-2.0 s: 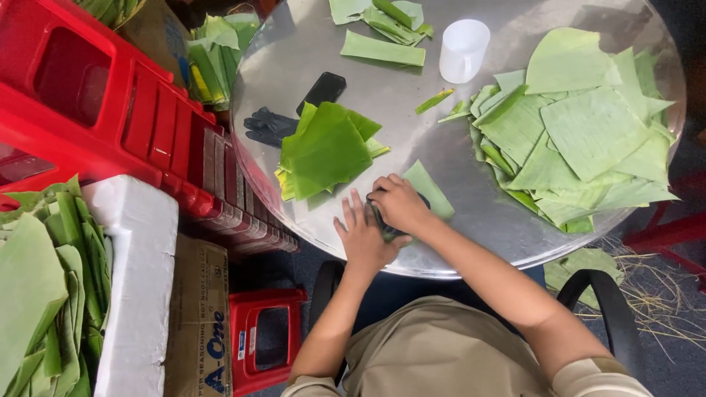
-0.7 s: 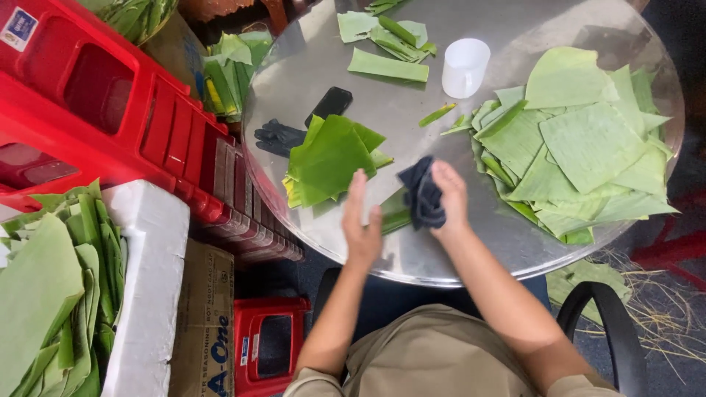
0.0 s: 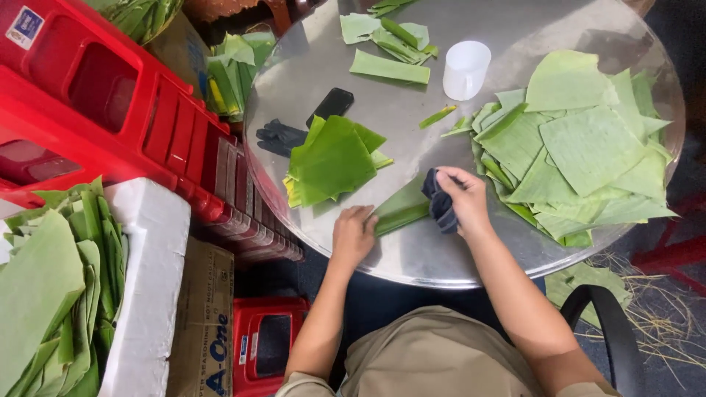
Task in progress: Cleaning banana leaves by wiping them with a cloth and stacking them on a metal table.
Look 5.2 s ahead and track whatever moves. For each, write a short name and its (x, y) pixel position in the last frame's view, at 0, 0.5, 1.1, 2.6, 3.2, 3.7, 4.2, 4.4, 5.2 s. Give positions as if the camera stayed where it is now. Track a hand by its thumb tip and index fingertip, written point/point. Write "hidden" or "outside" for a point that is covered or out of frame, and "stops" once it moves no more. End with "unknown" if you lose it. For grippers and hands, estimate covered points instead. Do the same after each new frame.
dark wiping cloth: (440, 202) (416, 229) (425, 227) (406, 233) (409, 236) (411, 252) (444, 236) (462, 216) (428, 213)
squarish banana leaf piece: (403, 207) (396, 214) (402, 211) (414, 216) (413, 217) (409, 218) (402, 223) (405, 222) (402, 228)
left hand: (376, 218)/(376, 208) (377, 235)/(382, 229) (383, 264)/(374, 234) (389, 279)/(371, 229) (386, 270)/(370, 226) (386, 278)/(369, 228) stops
right hand: (439, 172)/(438, 169) (394, 206)/(391, 203) (387, 225)/(386, 225) (374, 224)/(373, 221) (387, 235)/(378, 226) (395, 272)/(387, 271) (425, 225)/(419, 213) (446, 202)/(443, 190) (403, 219)/(394, 204)

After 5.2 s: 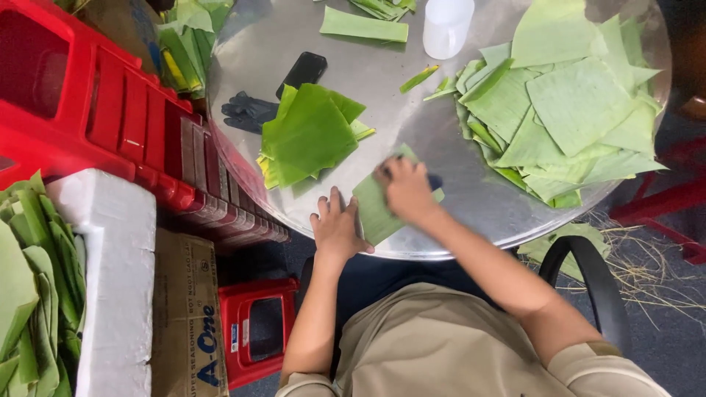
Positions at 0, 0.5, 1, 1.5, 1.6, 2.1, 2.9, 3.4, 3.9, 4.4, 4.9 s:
dark wiping cloth: (414, 182) (425, 173) (388, 192) (398, 213) (397, 218) (436, 172) (399, 179) (408, 205) (462, 199) (487, 217) (479, 201)
squarish banana leaf piece: (388, 201) (392, 200) (401, 190) (396, 188) (396, 189) (391, 196) (390, 199) (395, 190) (395, 192) (442, 201) (409, 198)
left hand: (374, 255)/(352, 201) (374, 255)/(352, 201) (373, 253)/(351, 200) (373, 254)/(351, 201) (373, 254)/(351, 200) (374, 255)/(352, 201) (372, 254)/(351, 201) (373, 254)/(352, 202) (371, 245)/(378, 232) (399, 246)/(410, 241) (362, 195)/(356, 193)
right hand: (388, 191)/(378, 175) (398, 170)/(397, 153) (362, 206)/(354, 193) (380, 236)/(370, 235) (383, 244)/(372, 243) (410, 172)/(405, 160) (369, 194)/(366, 177) (384, 217)/(376, 209) (441, 205)/(432, 200) (481, 203)/(474, 200) (476, 182)/(473, 174)

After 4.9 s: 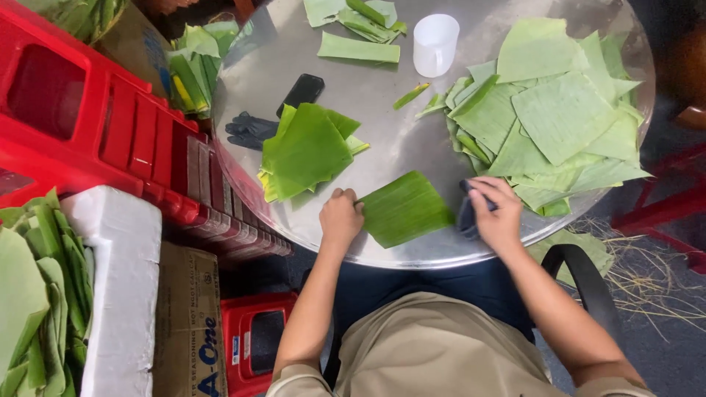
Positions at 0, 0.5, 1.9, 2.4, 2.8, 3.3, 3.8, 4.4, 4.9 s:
dark wiping cloth: (471, 210) (387, 213) (483, 215) (484, 215) (490, 223) (455, 258) (364, 202) (374, 197) (390, 190)
squarish banana leaf piece: (405, 208) (413, 204) (313, 146) stops
rounded triangular banana leaf piece: hidden hidden hidden hidden hidden (403, 202) (400, 199) (392, 203) (378, 208)
left hand: (360, 205)/(354, 204) (345, 210)/(348, 205) (268, 164)/(264, 164) (470, 170)/(469, 163) (487, 172)/(487, 174) (352, 222)/(356, 224) (354, 239)/(340, 229) (362, 245)/(356, 233) (372, 246)/(358, 234)
right hand: (468, 191)/(464, 184) (367, 223)/(357, 210) (464, 213)/(458, 208) (460, 219)/(455, 215) (460, 219)/(458, 220) (440, 246)/(426, 243) (347, 223)/(337, 222) (354, 215)/(346, 209) (366, 201)/(359, 197)

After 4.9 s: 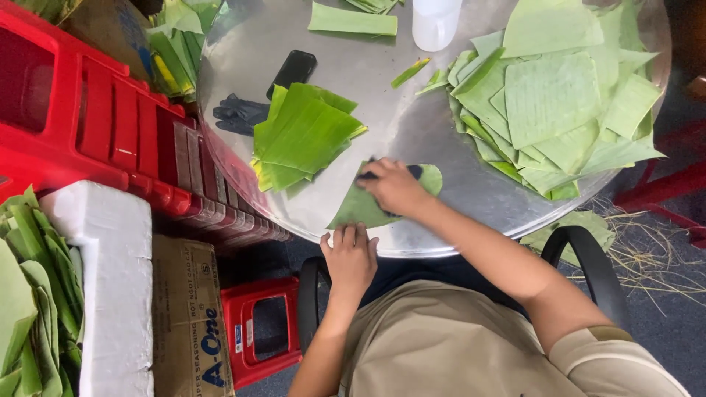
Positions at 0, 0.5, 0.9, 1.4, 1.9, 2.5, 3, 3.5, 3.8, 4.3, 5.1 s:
dark wiping cloth: (393, 179) (388, 182) (426, 171) (438, 157) (377, 172) (463, 137) (510, 149) (354, 192) (359, 168) (397, 182) (408, 180)
rounded triangular banana leaf piece: (381, 198) (378, 196) (378, 195) (380, 194) (381, 199) (392, 193) (384, 169) (369, 182) (363, 198) (356, 189) (360, 189)
left hand: (375, 238)/(361, 226) (375, 239)/(360, 226) (375, 238)/(361, 225) (374, 239)/(361, 225) (372, 241)/(361, 228) (368, 172)/(366, 158) (356, 200)/(366, 202) (339, 239)/(344, 224) (338, 241)/(343, 226) (341, 237)/(344, 223) (356, 215)/(336, 196)
right hand: (367, 191)/(360, 187) (368, 207)/(358, 205) (412, 189)/(404, 185) (418, 174)/(408, 172) (367, 194)/(352, 192) (458, 124)/(451, 114) (513, 127)/(509, 120) (339, 215)/(331, 214) (340, 182)/(330, 175) (376, 194)/(365, 186) (391, 196)/(375, 183)

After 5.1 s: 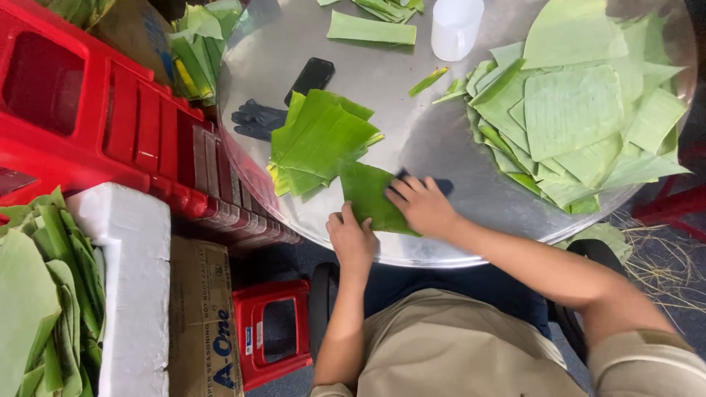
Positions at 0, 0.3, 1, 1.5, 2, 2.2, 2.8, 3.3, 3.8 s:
dark wiping cloth: (421, 190) (474, 202) stops
rounded triangular banana leaf piece: (373, 197) (388, 184) (318, 129) (303, 128) hidden hidden hidden hidden hidden
small stack of banana leaves: (320, 141) (320, 141) (320, 141) (311, 141) (310, 132) (313, 135) (318, 136) (315, 136) (258, 82)
left hand: (368, 223)/(348, 204) (359, 202)/(357, 189) (356, 168)/(339, 124) (316, 160)/(316, 135) (290, 132)/(289, 134) (310, 146)/(305, 144) (333, 159)/(322, 151) (314, 154)/(315, 144) (248, 113)/(236, 94)
right hand: (404, 205)/(388, 192) (457, 208)/(445, 196) (458, 205)/(449, 200) stops

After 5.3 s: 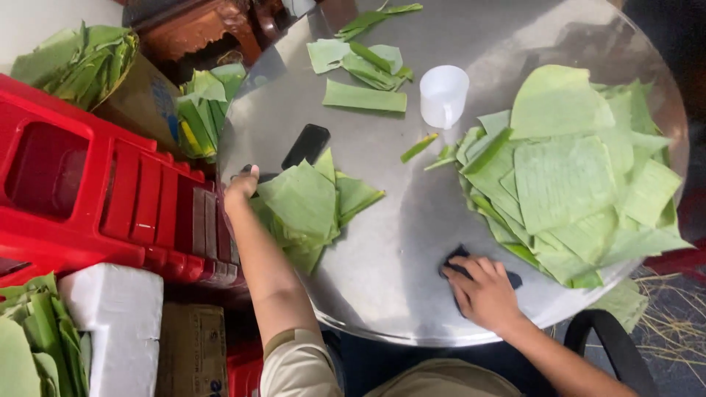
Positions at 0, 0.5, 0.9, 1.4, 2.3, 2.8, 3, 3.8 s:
dark wiping cloth: (472, 273) (471, 269) (471, 269) (473, 269) (485, 277) (476, 273) (477, 274) (474, 360)
ribbed square banana leaf piece: (565, 182) (565, 182) (565, 182) (565, 182) (565, 182) (534, 184) (538, 183) (421, 267)
black rubber gloves: (254, 176) (265, 110) (269, 124) stops
left hand: (255, 167)/(246, 173) (253, 110)/(239, 100) (312, 150)/(295, 148) (305, 144)/(297, 124) (508, 220)/(509, 217) (493, 212)/(493, 222) (498, 215)/(503, 220) (386, 288)/(383, 294)
right hand: (452, 282)/(443, 272) (450, 281)/(444, 270) (450, 280)/(444, 270) (452, 281)/(446, 271) (445, 281)/(444, 277) (445, 280)/(443, 277) (444, 281)/(443, 278) (449, 349)/(440, 348)

